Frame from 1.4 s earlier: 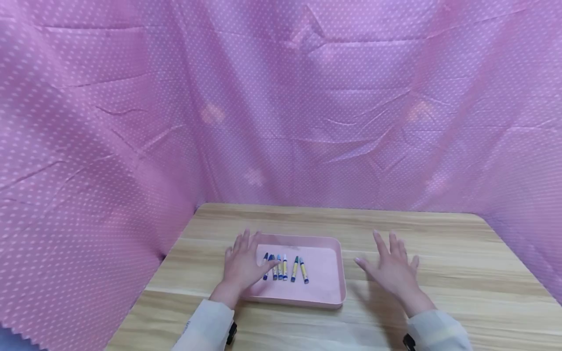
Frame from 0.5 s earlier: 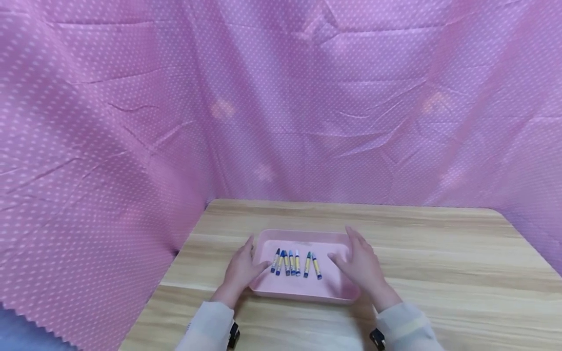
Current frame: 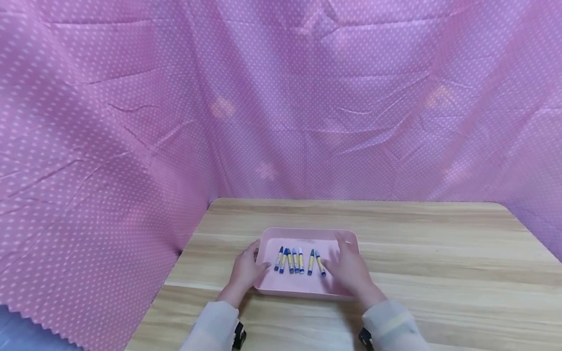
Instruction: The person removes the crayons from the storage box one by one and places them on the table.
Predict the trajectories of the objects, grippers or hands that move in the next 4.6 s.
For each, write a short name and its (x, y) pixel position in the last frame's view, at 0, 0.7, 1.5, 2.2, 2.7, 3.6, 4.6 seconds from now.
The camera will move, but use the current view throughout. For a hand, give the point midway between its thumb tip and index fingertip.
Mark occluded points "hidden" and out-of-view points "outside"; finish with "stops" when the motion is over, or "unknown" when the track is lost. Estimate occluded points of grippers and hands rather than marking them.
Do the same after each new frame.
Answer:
gray crayon: (320, 263) (320, 263) (322, 260) (327, 257) (332, 247) (360, 236) (424, 253)
right hand: (326, 245) (319, 252) (320, 262) (323, 254) (328, 246) (356, 234) (418, 249)

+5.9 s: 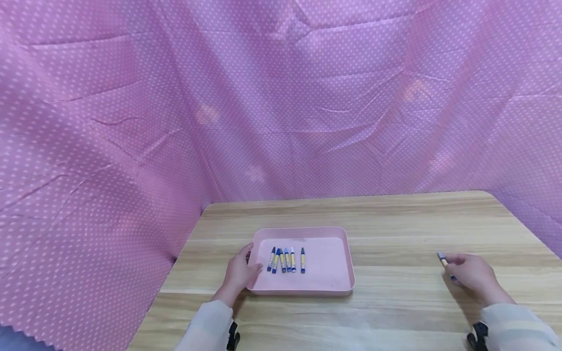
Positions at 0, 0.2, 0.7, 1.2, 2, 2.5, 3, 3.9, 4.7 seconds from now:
green crayon: (303, 260) (303, 260) (303, 260) (303, 260) (303, 260) (303, 260) (303, 260) (302, 259) (310, 250)
right hand: (441, 261) (443, 257) (436, 228) (401, 219) (330, 229) (309, 243) (302, 250) (302, 257) (304, 250)

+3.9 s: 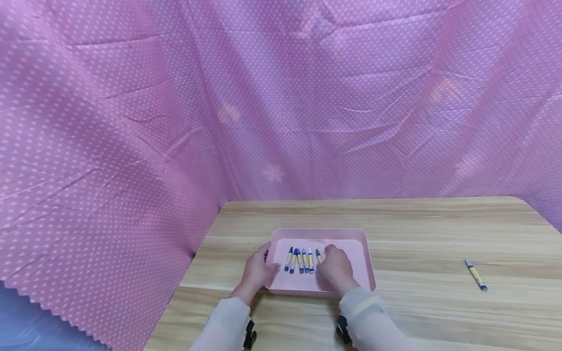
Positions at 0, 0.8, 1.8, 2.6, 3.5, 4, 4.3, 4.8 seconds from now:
green crayon: (319, 259) (327, 251) (365, 234) (427, 246) (458, 267) (460, 272) (459, 273) (456, 276)
right hand: (319, 257) (322, 251) (362, 235) (423, 246) (454, 265) (455, 273) (455, 276) (454, 252)

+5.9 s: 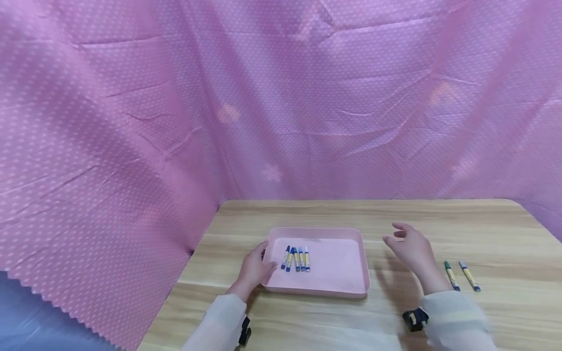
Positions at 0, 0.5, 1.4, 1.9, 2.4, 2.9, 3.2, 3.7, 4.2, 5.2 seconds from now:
white crayon: (307, 259) (307, 259) (307, 259) (307, 259) (308, 261) (309, 262) (312, 263) (314, 263) (330, 241) (397, 235)
right hand: (384, 230) (341, 231) (306, 253) (305, 255) (306, 257) (306, 267) (308, 267) (308, 259) (325, 238) (391, 231)

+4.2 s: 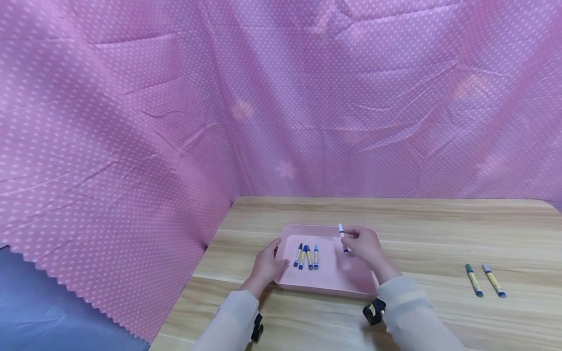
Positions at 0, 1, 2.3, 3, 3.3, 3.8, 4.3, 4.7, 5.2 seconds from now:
white crayon: (343, 239) (415, 235) (461, 273) (459, 278) stops
right hand: (339, 235) (409, 230) (452, 267) (453, 274) (456, 257) (448, 233) (420, 220) (389, 219) (363, 227)

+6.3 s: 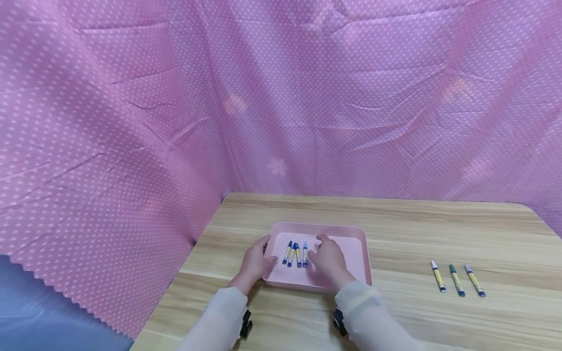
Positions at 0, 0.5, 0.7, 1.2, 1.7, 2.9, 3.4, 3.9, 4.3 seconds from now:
light blue crayon: (305, 254) (305, 254) (305, 253) (304, 253) (309, 252) (323, 233) (351, 228) (390, 234) (413, 246)
right hand: (309, 244) (304, 248) (302, 249) (303, 254) (303, 253) (320, 230) (349, 225) (386, 230) (409, 243)

